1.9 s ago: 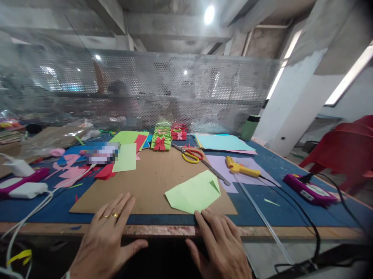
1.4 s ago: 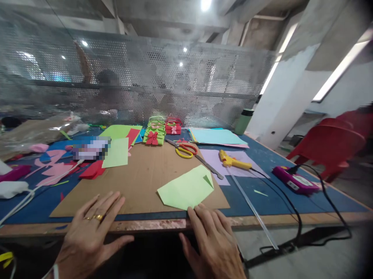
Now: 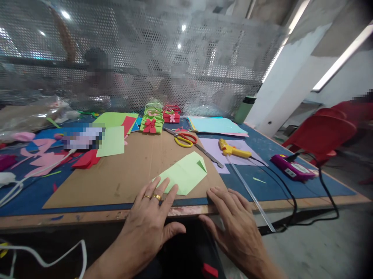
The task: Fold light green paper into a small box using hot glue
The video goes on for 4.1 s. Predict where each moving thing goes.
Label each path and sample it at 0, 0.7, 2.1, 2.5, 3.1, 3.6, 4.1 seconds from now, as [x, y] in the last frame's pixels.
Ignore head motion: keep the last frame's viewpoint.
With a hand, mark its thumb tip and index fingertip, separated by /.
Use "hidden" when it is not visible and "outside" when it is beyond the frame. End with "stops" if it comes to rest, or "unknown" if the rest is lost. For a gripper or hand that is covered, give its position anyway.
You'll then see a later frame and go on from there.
left hand: [185, 223]/[179, 186] [117, 199]/[125, 190] [113, 209]/[126, 202] [106, 221]/[123, 209] [161, 209]/[172, 195] [166, 201]/[173, 188] [164, 199]/[171, 185]
right hand: [203, 210]/[207, 192] [220, 201]/[210, 209] [225, 201]/[215, 206] [232, 212]/[211, 205] [185, 211]/[179, 211] [186, 202]/[178, 203] [181, 196]/[174, 198]

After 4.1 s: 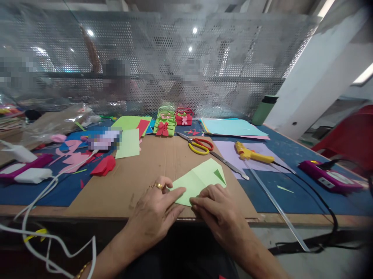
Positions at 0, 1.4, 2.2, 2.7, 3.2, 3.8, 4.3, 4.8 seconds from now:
left hand: [179, 204]/[185, 189] [189, 225]/[187, 201] [189, 220]/[190, 201] [189, 217]/[192, 197] [186, 216]/[189, 196] [196, 229]/[193, 200] [195, 233]/[195, 204] [194, 228]/[197, 205]
right hand: [197, 202]/[189, 203] [192, 217]/[190, 202] [202, 223]/[194, 209] [203, 220]/[196, 209] [200, 220]/[192, 204] [199, 220]/[192, 204] [197, 223]/[189, 205] [203, 227]/[194, 214]

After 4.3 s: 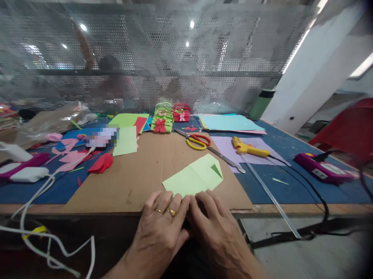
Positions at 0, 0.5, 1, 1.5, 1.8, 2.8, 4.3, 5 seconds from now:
creased light green paper: [194, 176] [194, 176] [194, 177] [185, 177] [186, 177] [180, 177] [194, 160] [194, 160]
left hand: [192, 225]/[192, 198] [192, 221]/[194, 198] [194, 230]/[191, 193] [175, 209]/[171, 186] [182, 214]/[173, 185] [154, 174]/[149, 151] [172, 135]/[170, 142] [173, 137]/[169, 144]
right hand: [194, 215]/[187, 199] [200, 219]/[191, 207] [213, 192]/[212, 182] [197, 205]/[199, 189] [195, 211]/[199, 188] [188, 166]/[189, 165] [174, 145]/[180, 146] [173, 144]/[179, 145]

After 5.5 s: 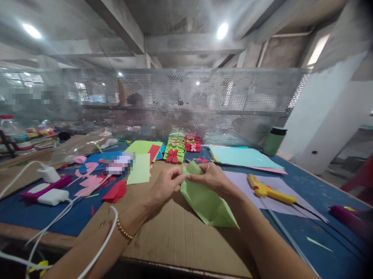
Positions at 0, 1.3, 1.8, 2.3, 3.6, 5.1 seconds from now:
creased light green paper: [205, 200] [206, 199] [195, 181] [192, 181] [191, 176] [190, 207]
left hand: [187, 176]/[180, 181] [188, 179]/[179, 187] [179, 170]/[175, 178] [174, 164]/[170, 165] unknown
right hand: [186, 178]/[191, 179] [188, 172]/[192, 176] [196, 171]/[199, 180] unknown

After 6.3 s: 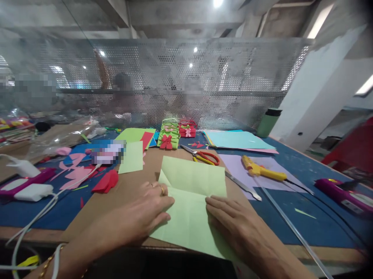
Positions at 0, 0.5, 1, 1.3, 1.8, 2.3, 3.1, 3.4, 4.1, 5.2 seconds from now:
creased light green paper: [190, 200] [190, 213] [192, 213] [191, 216] [190, 216] [189, 219] [190, 217] [189, 218] [187, 217] [179, 207]
left hand: [170, 213]/[166, 213] [188, 220]/[190, 200] [185, 224]/[191, 200] [187, 224]/[197, 205] [192, 230]/[198, 206] [198, 227]/[199, 202] [199, 227]/[199, 201] [197, 227]/[194, 200] [196, 228]/[195, 200] [174, 162]/[167, 171]
right hand: [213, 214]/[203, 210] [218, 192]/[216, 197] [211, 190]/[213, 174] [211, 203]/[209, 171] [212, 186]/[211, 174] [214, 187]/[214, 173] [213, 187]/[212, 175] [212, 186]/[211, 175] [211, 183]/[205, 179] [244, 183]/[212, 174]

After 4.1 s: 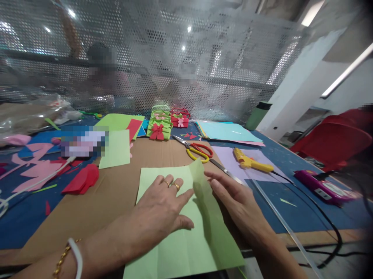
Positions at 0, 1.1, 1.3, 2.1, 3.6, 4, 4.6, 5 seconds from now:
creased light green paper: [183, 215] [176, 209] [175, 201] [182, 207] [167, 217] [164, 215] [164, 215] [169, 217]
left hand: [192, 226]/[190, 196] [170, 157]/[161, 167] [164, 152]/[155, 163] [172, 171]/[172, 162] [178, 163]/[186, 157] unknown
right hand: [211, 180]/[202, 174] [250, 181]/[210, 169] [232, 194]/[213, 173] [221, 194]/[212, 188] [190, 177]/[188, 181] [191, 180]/[184, 185] [189, 191]/[184, 194] [188, 196]/[182, 197]

